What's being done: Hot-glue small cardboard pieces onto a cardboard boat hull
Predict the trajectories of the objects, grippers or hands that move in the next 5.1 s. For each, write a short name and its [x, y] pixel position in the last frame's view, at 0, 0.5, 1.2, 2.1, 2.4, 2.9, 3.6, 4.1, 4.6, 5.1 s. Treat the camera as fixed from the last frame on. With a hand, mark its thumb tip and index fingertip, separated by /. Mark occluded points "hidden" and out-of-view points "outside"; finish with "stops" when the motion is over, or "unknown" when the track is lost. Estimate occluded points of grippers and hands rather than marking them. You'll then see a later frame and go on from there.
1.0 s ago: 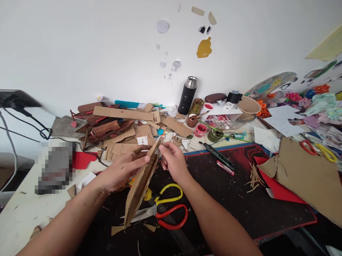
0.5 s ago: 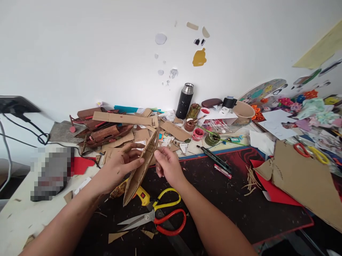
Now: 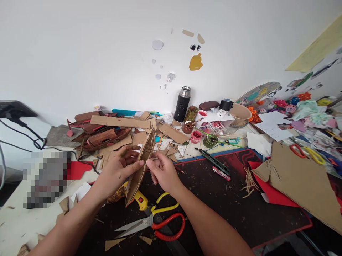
cardboard boat hull: [140, 168] [142, 168] [132, 156] [102, 168] [103, 172] [106, 177] stops
long rectangular cardboard strip: [120, 122] [120, 122] [120, 122] [120, 122] [120, 122] [121, 122] [123, 115] [133, 147] [149, 155] [152, 155]
left hand: [148, 160]/[141, 150] [148, 160]/[142, 153] [139, 158]/[140, 152] [106, 160]/[108, 163] [106, 164]/[105, 168] [114, 118]/[118, 114] [116, 113]/[115, 113] [134, 147]/[128, 150] [151, 156]/[142, 160] [144, 151]/[134, 163]
right hand: [145, 160]/[147, 160] [145, 160]/[145, 163] [149, 157]/[152, 161] [145, 161]/[145, 164] [145, 162]/[144, 166] [146, 163]/[143, 166] [147, 162]/[144, 164] [147, 160]/[146, 164] [147, 158]/[151, 165] [152, 155]/[153, 162]

